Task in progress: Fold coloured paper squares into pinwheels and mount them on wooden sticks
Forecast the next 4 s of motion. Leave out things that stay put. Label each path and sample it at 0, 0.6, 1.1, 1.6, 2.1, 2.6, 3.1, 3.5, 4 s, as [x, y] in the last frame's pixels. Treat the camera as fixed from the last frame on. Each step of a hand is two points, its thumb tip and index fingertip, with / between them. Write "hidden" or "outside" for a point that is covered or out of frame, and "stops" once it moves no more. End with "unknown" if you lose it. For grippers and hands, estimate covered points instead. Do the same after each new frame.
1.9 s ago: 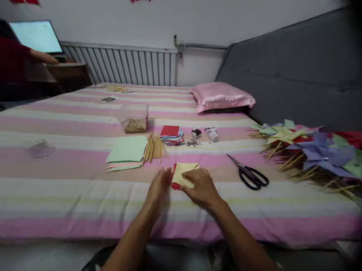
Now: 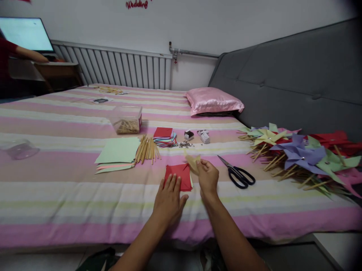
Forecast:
yellow pinwheel paper: [192, 163] [187, 156] [166, 171] [166, 173] [168, 178] [167, 184] [168, 184] stops
left hand: [188, 194]/[184, 178] [183, 182]/[181, 171] [156, 167]/[159, 161] [160, 170]/[163, 168] [164, 174]/[167, 172] [168, 177]/[169, 180] [169, 180]/[169, 181] [170, 180]/[170, 180] [173, 182]/[171, 184]
right hand: [198, 160]/[196, 160] [196, 160]/[196, 159] [181, 179]/[173, 181] [176, 183]/[173, 179] [173, 182]/[175, 184] [172, 184]/[178, 187] [173, 183]/[179, 186] [174, 180]/[180, 184] [174, 180]/[180, 184]

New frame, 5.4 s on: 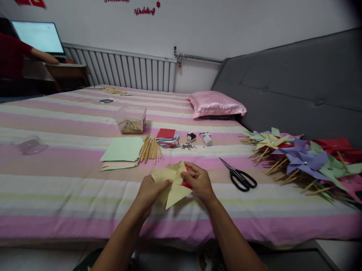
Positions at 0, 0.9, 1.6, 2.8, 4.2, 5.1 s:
yellow pinwheel paper: [173, 184] [172, 183] [163, 174] [167, 172] [170, 173] [172, 187]
left hand: [175, 181]/[173, 177] [173, 179]/[172, 175] [162, 171]/[160, 167] [170, 174]/[168, 171] [172, 173]/[169, 171] [174, 187]/[173, 186]
right hand: [182, 173]/[180, 163] [182, 173]/[181, 165] [171, 188]/[167, 181] [171, 176]/[174, 182] [175, 175]/[181, 164] [173, 185]/[176, 168]

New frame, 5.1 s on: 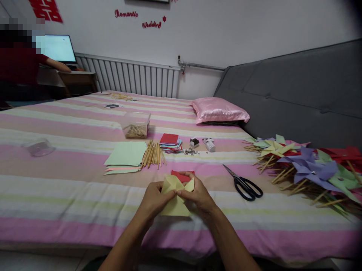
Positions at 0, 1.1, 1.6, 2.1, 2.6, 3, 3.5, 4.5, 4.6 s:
yellow pinwheel paper: [176, 193] [171, 184] [164, 179] [169, 180] [172, 180] [173, 180] [173, 180] [176, 181] [177, 182]
left hand: [179, 193]/[177, 192] [171, 180]/[169, 179] [163, 176]/[164, 173] [171, 179]/[169, 181] [173, 180]/[172, 182] [175, 181]/[174, 184] [177, 182]/[175, 185] [177, 180]/[176, 178] [178, 181]/[177, 178]
right hand: [177, 191]/[180, 174] [187, 176]/[188, 168] [170, 196]/[167, 189] [174, 184]/[174, 190] [176, 180]/[178, 188] [176, 180]/[179, 188] [177, 180]/[180, 188] [177, 181]/[175, 180] [178, 181]/[176, 179]

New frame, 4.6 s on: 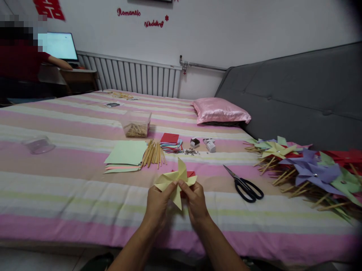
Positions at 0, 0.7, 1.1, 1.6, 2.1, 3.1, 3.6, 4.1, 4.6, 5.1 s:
yellow pinwheel paper: [178, 181] [180, 193] [179, 195] [177, 192] [173, 188] [168, 179] [170, 180] stops
left hand: [178, 181]/[177, 178] [182, 189]/[181, 191] [181, 195]/[175, 200] [179, 191]/[178, 191] [172, 185]/[170, 188] [170, 179]/[167, 185] [174, 181]/[172, 187] [174, 182]/[173, 187] [174, 183]/[173, 188] [173, 184]/[170, 189]
right hand: [179, 181]/[177, 179] [178, 189]/[180, 192] [178, 193]/[179, 194] [182, 182]/[183, 187] [191, 173]/[187, 169] [172, 186]/[172, 189] [175, 184]/[174, 188] [175, 184]/[175, 188] [175, 185]/[174, 190] [173, 186]/[174, 191]

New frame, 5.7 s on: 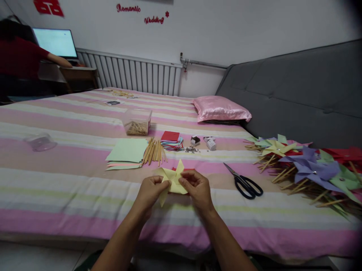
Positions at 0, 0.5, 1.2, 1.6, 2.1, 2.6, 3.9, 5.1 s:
left hand: [173, 181]/[171, 188] [172, 182]/[171, 186] [172, 184]/[171, 186] [169, 184]/[168, 188] [170, 183]/[169, 187] [173, 186]/[172, 188] [177, 178]/[175, 179] [179, 178]/[177, 180]
right hand: [180, 179]/[181, 175] [178, 181]/[177, 181] [181, 179]/[177, 174] [177, 185]/[179, 186] [177, 184]/[179, 186] [178, 183]/[181, 170] [183, 174]/[185, 167] [180, 176]/[182, 170]

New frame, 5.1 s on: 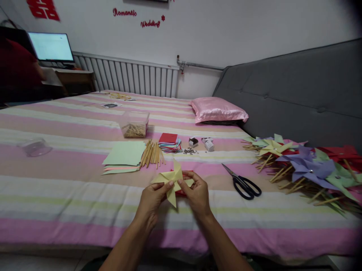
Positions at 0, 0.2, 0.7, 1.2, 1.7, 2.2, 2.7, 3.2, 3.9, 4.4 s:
yellow pinwheel paper: [175, 181] [176, 179] [177, 179] [176, 181] [175, 181] [174, 183] [174, 184] [170, 181] [151, 172] [148, 174]
left hand: [177, 182]/[175, 184] [175, 179]/[176, 181] [176, 181]/[177, 181] [175, 184]/[172, 185] [174, 183]/[170, 185] [173, 183]/[170, 186] [177, 184]/[175, 185] [171, 182]/[169, 185] [152, 173]/[150, 175] [148, 173]/[148, 177]
right hand: [178, 179]/[180, 173] [181, 177]/[183, 171] [182, 177]/[185, 170] [180, 178]/[183, 172] [179, 179]/[181, 173] [178, 181]/[179, 175] [178, 181]/[180, 175] [180, 179]/[182, 172] [186, 151]/[187, 150] [192, 149]/[193, 150]

